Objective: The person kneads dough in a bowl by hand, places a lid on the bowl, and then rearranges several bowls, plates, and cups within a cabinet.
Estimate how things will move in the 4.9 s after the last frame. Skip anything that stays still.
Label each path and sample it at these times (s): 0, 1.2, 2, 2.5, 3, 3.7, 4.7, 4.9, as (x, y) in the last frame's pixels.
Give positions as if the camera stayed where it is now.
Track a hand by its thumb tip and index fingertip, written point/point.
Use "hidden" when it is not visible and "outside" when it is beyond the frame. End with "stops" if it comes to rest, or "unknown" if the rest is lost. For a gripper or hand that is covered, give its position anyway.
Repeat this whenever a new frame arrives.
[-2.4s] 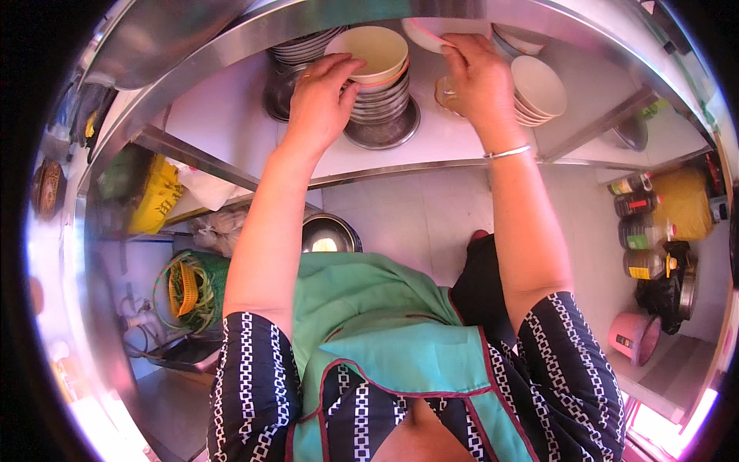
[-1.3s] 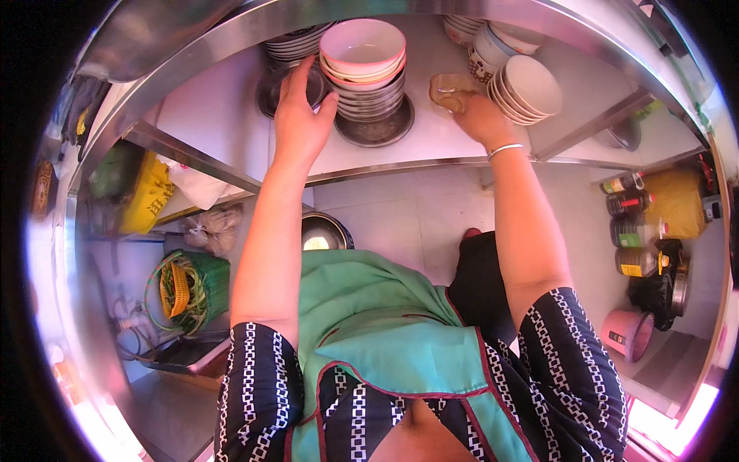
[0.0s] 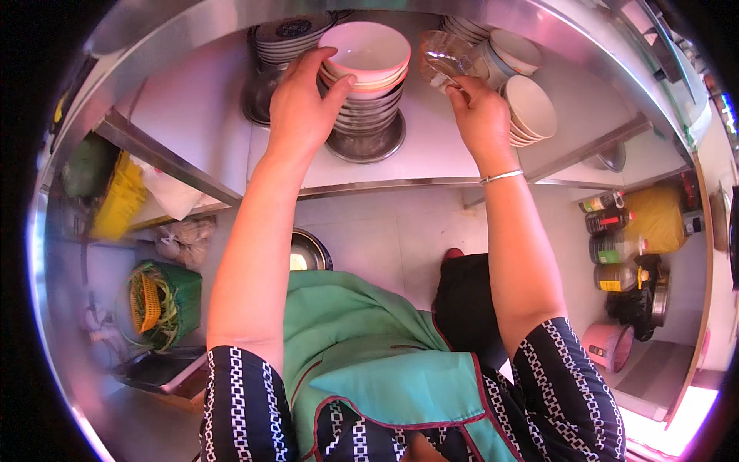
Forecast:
white bowl with pink rim: (365, 54) (367, 53) (363, 60) (363, 60) (363, 60) (363, 60) (401, 54) (402, 51)
amber glass bowl: (448, 58) (439, 110) stops
white bowl with orange rim and motifs: (514, 53) (514, 53) (526, 51) (399, 15) (386, 34) (385, 39) (414, 31) (415, 28)
tall stack of steel and ceramic bowls on a steel plate: (366, 109) (366, 109) (366, 109) (366, 109) (366, 109) (366, 109) (386, 100) (386, 97)
left hand: (349, 78)/(332, 47) (368, 90)/(327, 40) (346, 168)/(321, 134) (347, 164)/(323, 130) (347, 165)/(324, 130) (356, 162)/(330, 129) (355, 135)/(335, 97) (358, 136)/(336, 99)
right hand: (450, 90)/(454, 81) (426, 63)/(430, 43) (537, 61)/(537, 51) (431, 47)/(421, 27) (416, 66)/(402, 51) (447, 54)/(443, 31) (398, 157)/(419, 112) (396, 155)/(421, 109)

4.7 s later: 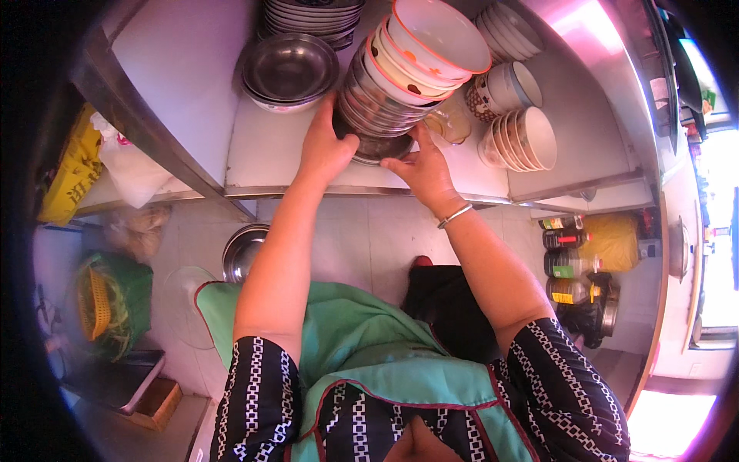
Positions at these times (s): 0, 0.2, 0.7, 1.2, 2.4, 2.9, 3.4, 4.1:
white bowl with pink rim: (425, 60) (428, 58) (429, 59) (430, 58) (434, 40) (439, 3) outside outside
white bowl with orange rim and motifs: (439, 40) (442, 38) (444, 39) (443, 38) (445, 21) outside outside outside
tall stack of steel and ceramic bowls on a steel plate: (386, 102) (387, 98) (388, 98) (389, 96) (392, 77) (401, 40) (414, 19) (441, 1)
left hand: (349, 133)/(334, 88) (353, 135)/(335, 91) (369, 127)/(338, 83) (378, 125)/(343, 77) (365, 144)/(332, 99) (362, 151)/(336, 107) (358, 157)/(338, 112) (291, 202)/(275, 166)
right hand: (387, 163)/(415, 120) (386, 160)/(418, 118) (394, 151)/(432, 112) (400, 131)/(435, 94) (389, 144)/(387, 135) (386, 97)/(391, 94) (400, 55)/(405, 56) (415, 26)/(424, 24)

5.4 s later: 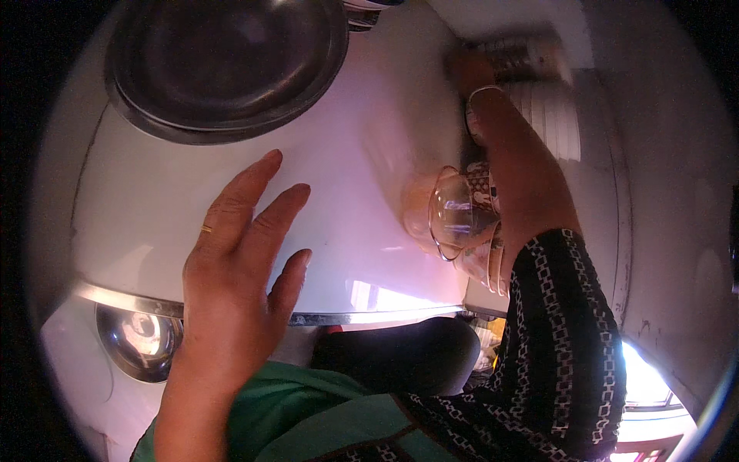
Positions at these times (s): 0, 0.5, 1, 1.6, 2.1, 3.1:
white bowl with orange rim and motifs: (558, 60) (554, 63) (514, 64) stops
tall stack of steel and ceramic bowls on a steel plate: (508, 60) (509, 65) (480, 65) stops
shallow steel dish: (231, 52) (231, 52) (231, 52) outside (359, 113) (407, 127)
white floral bowl with nested steel dish: (222, 81) (222, 81) (222, 81) (289, 7) (352, 124) (414, 127)
left hand: (291, 256)/(303, 193) (309, 242)/(321, 188) (281, 181)/(288, 127) (271, 21)/outside (388, 97)/(330, 59) (426, 124)/(393, 80)
right hand: (462, 61)/(468, 62) (455, 79)/(458, 81) (408, 8)/(399, 11) (366, 2)/(337, 27) (393, 136)/(378, 122) (458, 141)/(440, 146)

